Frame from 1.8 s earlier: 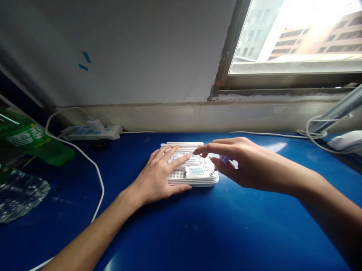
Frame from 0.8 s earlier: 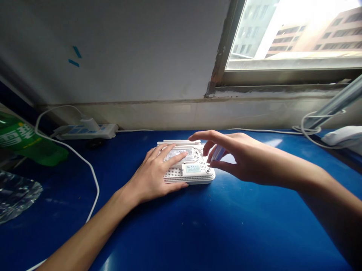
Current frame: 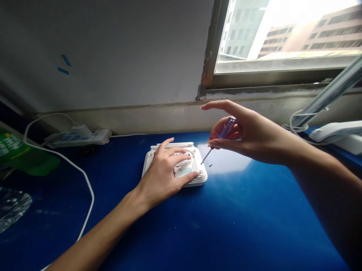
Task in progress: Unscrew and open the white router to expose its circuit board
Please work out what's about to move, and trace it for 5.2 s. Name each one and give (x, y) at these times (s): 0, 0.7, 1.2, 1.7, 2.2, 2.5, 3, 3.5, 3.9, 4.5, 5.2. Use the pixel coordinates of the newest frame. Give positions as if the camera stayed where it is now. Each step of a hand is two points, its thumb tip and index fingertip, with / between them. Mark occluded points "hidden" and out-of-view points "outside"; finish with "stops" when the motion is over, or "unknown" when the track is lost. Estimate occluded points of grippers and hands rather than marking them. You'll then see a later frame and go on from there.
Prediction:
white router: (175, 165) (175, 165) (175, 165) (176, 166) (163, 167) (168, 162) (174, 161) stops
translucent purple screwdriver handle: (226, 129) (244, 124) (247, 123) (226, 116) (211, 126) (208, 137) (202, 141) (201, 156) (200, 155) (202, 158) (200, 156)
metal screwdriver shaft with red collar: (207, 155) (230, 147) (234, 145) (216, 139) (208, 146) (208, 158) (193, 162) hidden hidden hidden hidden
left hand: (197, 174)/(191, 158) (209, 159)/(208, 162) (207, 160)/(209, 162) (179, 164)/(183, 156) (167, 168)/(167, 153) (171, 189)/(171, 159) (166, 189)/(173, 162) (175, 189)/(173, 156) stops
right hand: (212, 143)/(201, 110) (233, 136)/(218, 110) (236, 134)/(220, 109) (212, 124)/(223, 105) (203, 126)/(210, 115) (204, 143)/(208, 126) (193, 155)/(200, 127) (188, 161)/(191, 147) (192, 158)/(187, 155) (194, 160)/(177, 149) (193, 161)/(178, 146)

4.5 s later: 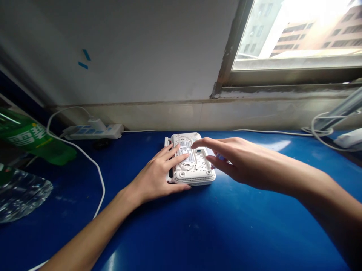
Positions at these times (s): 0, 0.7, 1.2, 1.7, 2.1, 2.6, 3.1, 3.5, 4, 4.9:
right hand: (212, 159)/(194, 146) (210, 159)/(194, 143) (207, 157)/(194, 145) (202, 154)/(198, 153) (214, 162)/(187, 141) (214, 162)/(186, 144) (214, 162)/(185, 145) (208, 156)/(189, 146) (205, 157)/(193, 150) (210, 159)/(188, 145)

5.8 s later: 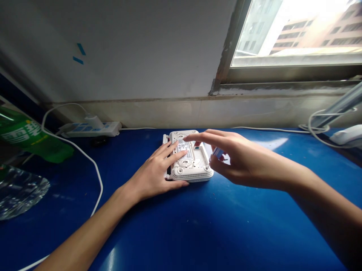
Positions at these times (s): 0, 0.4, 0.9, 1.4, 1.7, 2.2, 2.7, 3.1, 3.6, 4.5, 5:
right hand: (213, 158)/(184, 138) (209, 153)/(186, 139) (209, 152)/(186, 141) (207, 150)/(186, 134) (204, 157)/(186, 143) (202, 156)/(191, 153) (209, 159)/(185, 146) (207, 157)/(187, 146) (207, 160)/(188, 147) (202, 158)/(191, 150) (200, 158)/(192, 152)

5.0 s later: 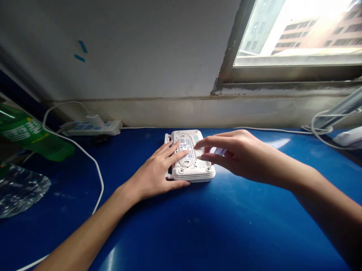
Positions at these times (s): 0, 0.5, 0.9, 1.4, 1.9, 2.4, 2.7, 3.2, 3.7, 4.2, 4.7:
white router: (189, 156) (189, 156) (189, 156) (188, 157) (186, 158) (187, 157) (187, 157) (187, 157) (186, 158) (183, 156) (181, 157)
translucent purple screwdriver handle: (219, 151) (221, 152) (217, 153) (218, 151) (226, 142) (235, 127) (243, 127) (250, 126) (249, 120) (246, 130) (243, 139)
metal screwdriver shaft with red collar: hidden hidden hidden (210, 165) (209, 163) (213, 151) (236, 144) (243, 143) (237, 139) (225, 140) (211, 142)
small black screw: hidden hidden hidden hidden hidden (199, 165) (215, 156) (226, 159) stops
left hand: (188, 185)/(188, 151) (188, 185)/(188, 151) (188, 185)/(188, 150) (187, 185)/(188, 151) (182, 187)/(185, 153) (199, 164)/(203, 165) (211, 158)/(212, 160) (220, 158)/(223, 161) (216, 164)/(210, 143) (177, 182)/(193, 156) (179, 180)/(184, 149)
right hand: (203, 158)/(195, 151) (210, 156)/(191, 144) (206, 160)/(190, 141) (213, 160)/(189, 137) (217, 154)/(197, 125) (222, 142)/(210, 108) (238, 138)/(222, 118) (246, 136)/(230, 118) (237, 132)/(233, 104) (227, 132)/(235, 122) (225, 140)/(231, 132)

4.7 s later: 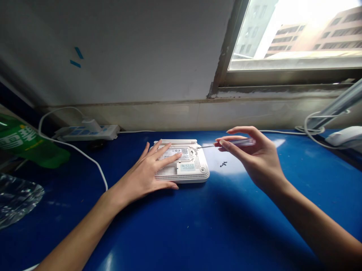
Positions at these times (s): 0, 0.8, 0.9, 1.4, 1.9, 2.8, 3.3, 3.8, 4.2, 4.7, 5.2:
translucent purple screwdriver handle: (239, 142) (231, 151) (230, 148) (225, 150) (223, 156) (219, 161) (221, 159) (215, 163) (216, 164) (223, 164) (252, 160)
metal screwdriver shaft with red collar: (208, 146) (197, 145) (186, 138) (188, 144) (193, 159) (193, 164) (195, 163) (195, 165) (196, 169) (197, 165) (222, 166)
left hand: (177, 185)/(181, 153) (190, 139)/(190, 141) (179, 131)/(177, 134) (180, 152)/(192, 142) (185, 165)/(195, 158) (189, 168)/(200, 161) (186, 166)/(196, 160) (194, 168)/(195, 166) (195, 170)/(194, 165) (195, 172)/(187, 148) (181, 183)/(188, 152)
right hand: (221, 144)/(227, 136) (218, 150)/(219, 149) (219, 148)/(221, 146) (219, 150)/(218, 148) (212, 161)/(211, 157) (207, 166)/(205, 162) (210, 163)/(208, 160) (205, 171)/(200, 165) (205, 172)/(202, 165) (210, 169)/(204, 164) (235, 168)/(228, 165)

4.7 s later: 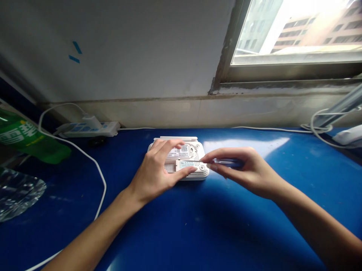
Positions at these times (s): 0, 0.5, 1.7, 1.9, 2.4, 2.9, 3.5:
white router: (178, 159) (177, 160) (179, 152) (179, 162) (177, 172) (178, 159) (176, 155)
translucent purple screwdriver handle: (223, 161) (253, 158) (231, 158) (239, 157) (237, 170) (229, 156) (235, 156)
metal screwdriver shaft with red collar: (196, 162) (221, 163) (211, 152) (214, 155) (213, 168) (208, 149) (212, 150)
left hand: (194, 169)/(186, 145) (180, 181)/(187, 149) (184, 179)/(184, 133) (180, 188)/(189, 142) (171, 196)/(195, 154) (178, 190)/(185, 139) (178, 178)/(178, 144)
right hand: (209, 166)/(203, 162) (235, 165)/(228, 163) (216, 159)/(205, 156) (220, 161)/(211, 157) (220, 172)/(211, 171) (214, 155)/(203, 151) (216, 156)/(211, 151)

